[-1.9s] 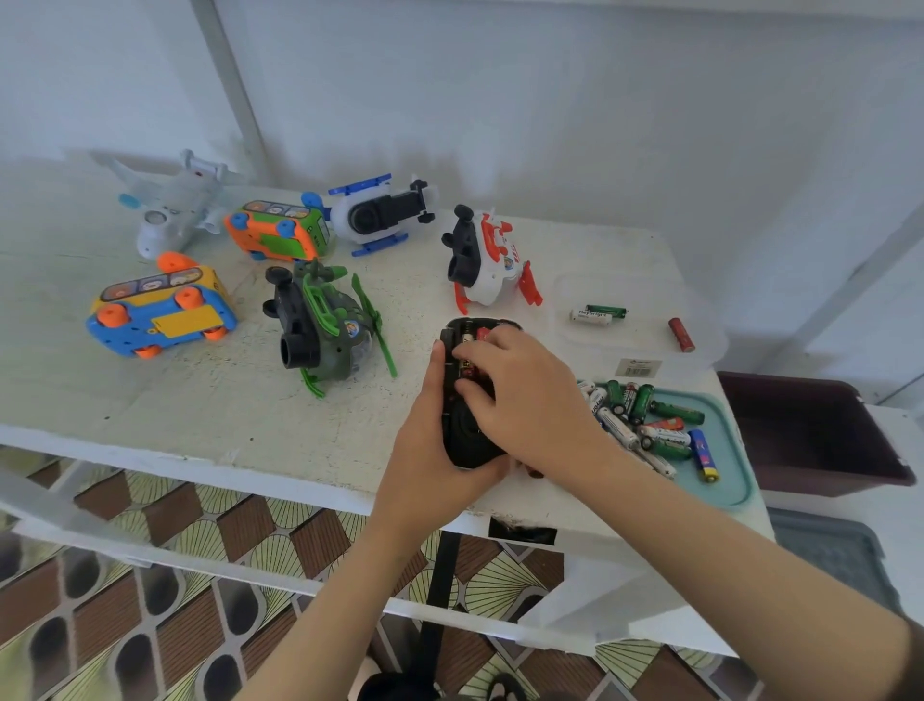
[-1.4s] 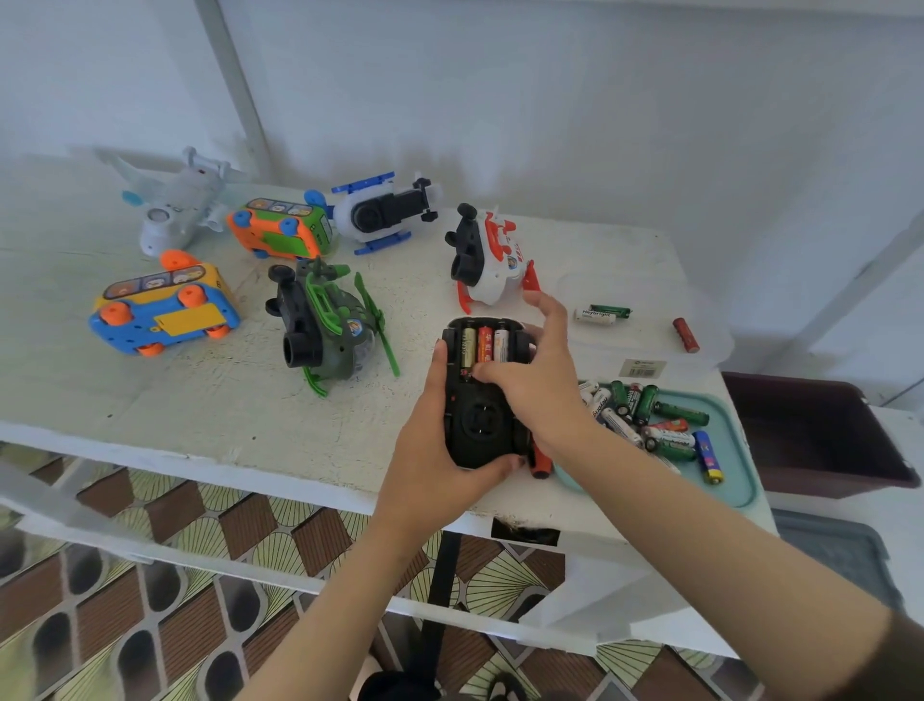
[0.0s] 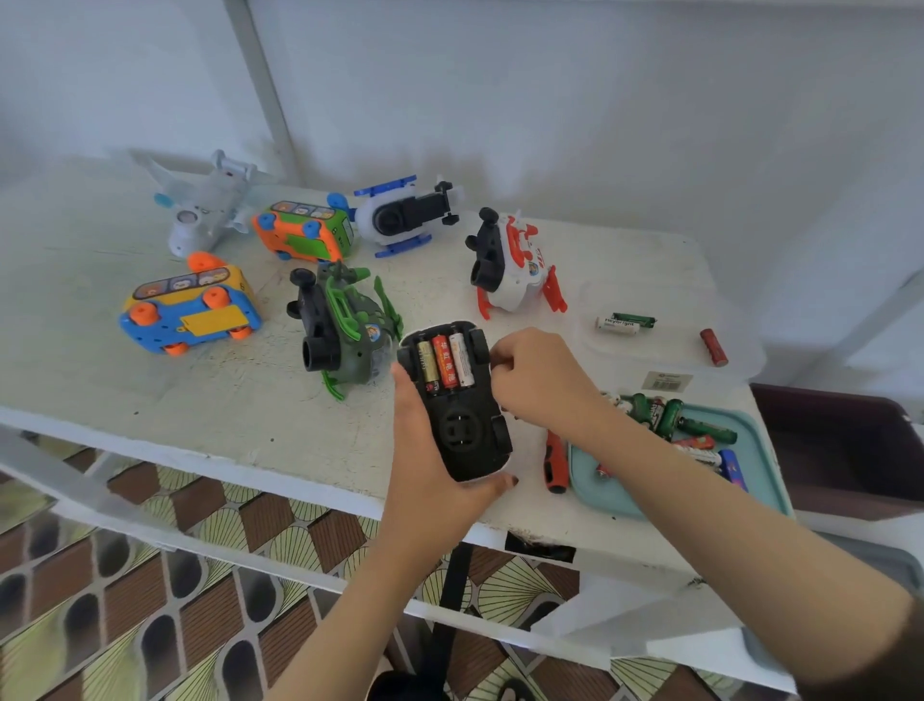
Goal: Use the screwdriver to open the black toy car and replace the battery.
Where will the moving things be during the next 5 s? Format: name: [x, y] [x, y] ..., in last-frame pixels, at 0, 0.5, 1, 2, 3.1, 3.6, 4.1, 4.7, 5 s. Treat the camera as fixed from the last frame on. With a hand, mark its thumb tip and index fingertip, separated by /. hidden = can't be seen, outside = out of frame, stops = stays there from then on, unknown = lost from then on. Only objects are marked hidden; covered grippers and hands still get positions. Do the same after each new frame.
black and white toy police car: [455, 400] [389, 428] [389, 427] [425, 407] [432, 397] stops
black battery cover: hidden [453, 382] [454, 392] [512, 394] [431, 360] stops
left hand: [512, 468]/[404, 351] [451, 493]/[323, 393] [449, 493]/[319, 396] [473, 473]/[374, 367] [475, 462]/[391, 339] [478, 454]/[395, 338] [479, 458]/[418, 360] stops
right hand: [504, 366]/[489, 375] [473, 339]/[475, 345] [413, 360]/[456, 361] [485, 349]/[505, 360] [454, 379]/[470, 348] [450, 370]/[472, 347] [442, 362]/[467, 371] [483, 391]/[485, 393] [480, 393]/[483, 395]

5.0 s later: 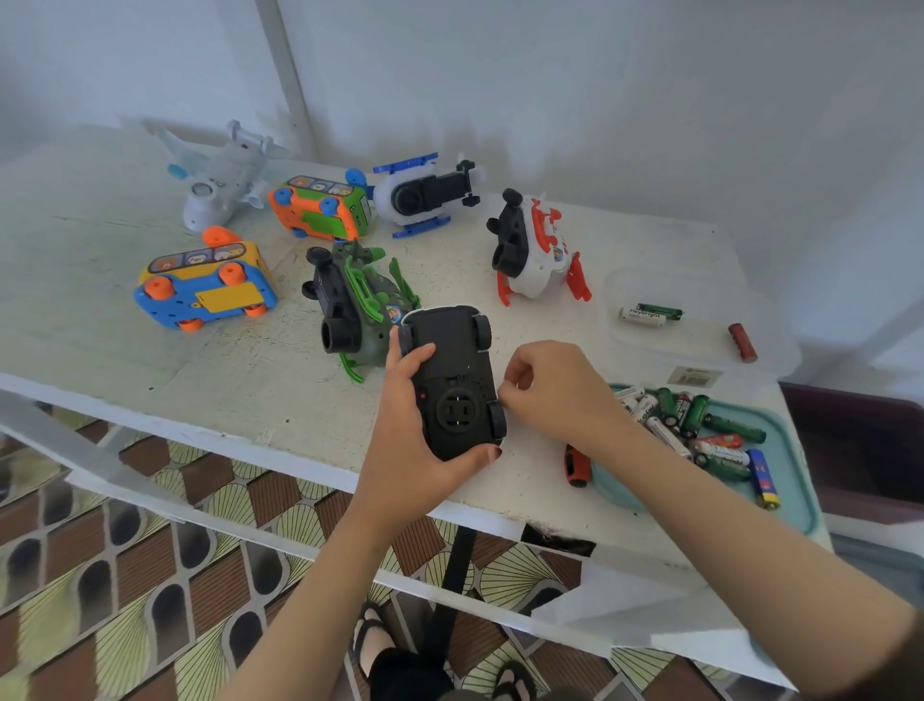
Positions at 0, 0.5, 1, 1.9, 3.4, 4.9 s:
red-handled screwdriver: [576, 460] [576, 460] [576, 460] [576, 460] [589, 396] [523, 327]
right hand: [501, 381]/[503, 384] [475, 364]/[466, 369] [471, 370]/[462, 372] [466, 374]/[494, 353] [581, 387]/[610, 411] [531, 319]/[513, 275]

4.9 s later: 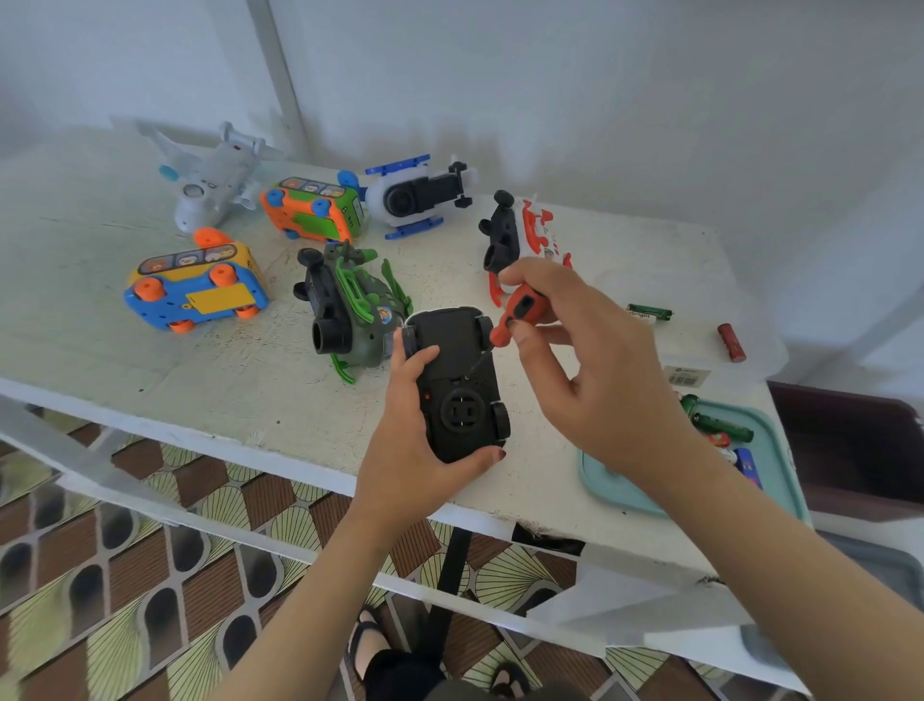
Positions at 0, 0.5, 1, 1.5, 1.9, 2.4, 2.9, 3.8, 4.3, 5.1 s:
red-handled screwdriver: [508, 327] [497, 321] [484, 329] [493, 302] [481, 317] [481, 320] [481, 327] [488, 325] [481, 331] [475, 328]
right hand: [518, 319]/[499, 276] [497, 313]/[474, 260] [479, 279]/[461, 253] [461, 274]/[456, 231] [465, 294]/[446, 224] [482, 320]/[445, 220] [498, 298]/[470, 236] [508, 281]/[471, 239] [489, 295]/[468, 232] [481, 277]/[460, 237]

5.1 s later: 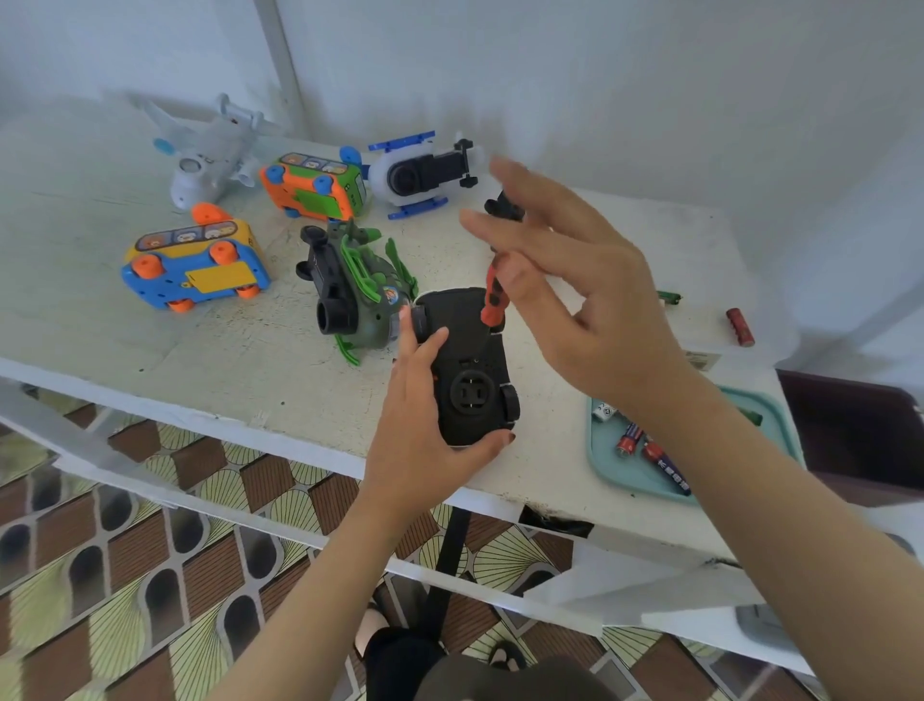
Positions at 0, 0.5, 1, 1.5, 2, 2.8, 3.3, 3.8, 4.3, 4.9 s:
red-handled screwdriver: [495, 304] [508, 312] [494, 315] [518, 298] [504, 312] [489, 303] [505, 308] [464, 308] [515, 300] [498, 310]
right hand: [499, 252]/[476, 211] [502, 253]/[493, 230] [481, 263]/[474, 238] [534, 250]/[526, 191] [494, 277]/[500, 279] [485, 301]/[453, 273] [449, 249]/[531, 281] [463, 301]/[449, 275] [480, 242]/[538, 275] [498, 299]/[472, 280]

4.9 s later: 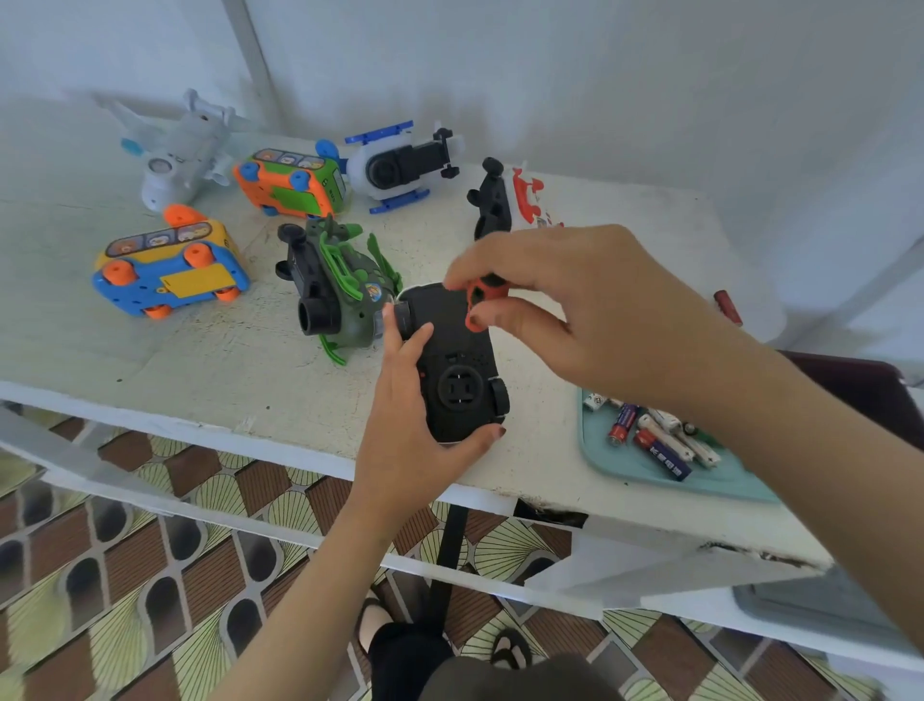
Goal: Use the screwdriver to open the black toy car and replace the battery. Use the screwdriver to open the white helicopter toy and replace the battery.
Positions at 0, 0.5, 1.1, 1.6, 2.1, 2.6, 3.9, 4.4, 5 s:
black and white toy police car: [453, 361] [452, 360] [453, 362] [453, 361] [451, 360] [450, 360] [597, 229] [644, 153] [539, 186]
black battery cover: [446, 321] [445, 319] [445, 321] [446, 319] [446, 320] [450, 320] [618, 176] [645, 93] hidden
red-handled screwdriver: [479, 304] [512, 287] [475, 301] [503, 312] [575, 351] [561, 389] [440, 337] stops
white and red toy helicopter: [510, 204] [510, 204] [510, 204] [510, 204] [510, 204] [510, 204] [510, 204] [530, 178] [392, 32]
left hand: [500, 425]/[432, 321] [500, 427]/[433, 321] [499, 425]/[434, 325] [504, 425]/[434, 320] [503, 429]/[436, 321] [500, 434]/[438, 315] [539, 246]/[527, 179] [564, 232]/[495, 187] [391, 69]/[393, 96]
right hand: [478, 293]/[452, 274] [480, 213]/[575, 252] [467, 300]/[444, 277] [471, 253]/[564, 281] [591, 329]/[638, 393] [571, 394]/[588, 431] [631, 229]/[547, 228] [656, 132]/[613, 159] [516, 150]/[567, 162]

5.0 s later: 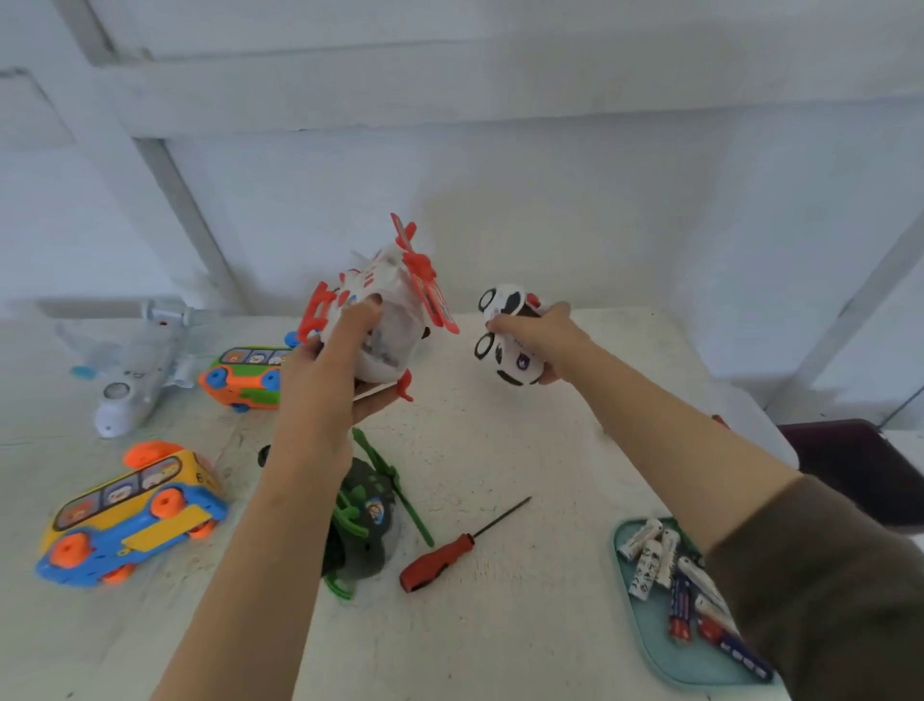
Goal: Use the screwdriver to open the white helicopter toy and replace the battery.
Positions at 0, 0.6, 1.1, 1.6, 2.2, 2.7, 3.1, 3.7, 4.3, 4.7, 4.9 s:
black and white toy police car: [511, 335] [492, 355] [494, 343] stops
red-handled screwdriver: [459, 546] [459, 546] [459, 546] hidden hidden [427, 577] [434, 549] [628, 448] [609, 538] [597, 538] [591, 536]
white and red toy helicopter: [378, 311] [362, 362] [399, 388] [552, 511] [603, 682] outside outside [504, 572] [516, 536] [516, 546] [518, 549]
left hand: [369, 305]/[371, 319] [346, 368]/[355, 355] [438, 409]/[376, 372] [529, 608]/[458, 492] outside/[548, 676] outside outside [508, 652]/[451, 591] [520, 589]/[468, 531] [519, 591]/[443, 521] [521, 592]/[458, 520]
right hand: [488, 321]/[535, 317] [458, 341]/[512, 315] [441, 327]/[454, 354] [628, 529]/[534, 505] [617, 567]/[600, 633] [440, 582]/[430, 555] [427, 561]/[421, 534] [653, 436]/[745, 390] [607, 521]/[689, 504] [604, 530]/[655, 492] [597, 528]/[645, 493]

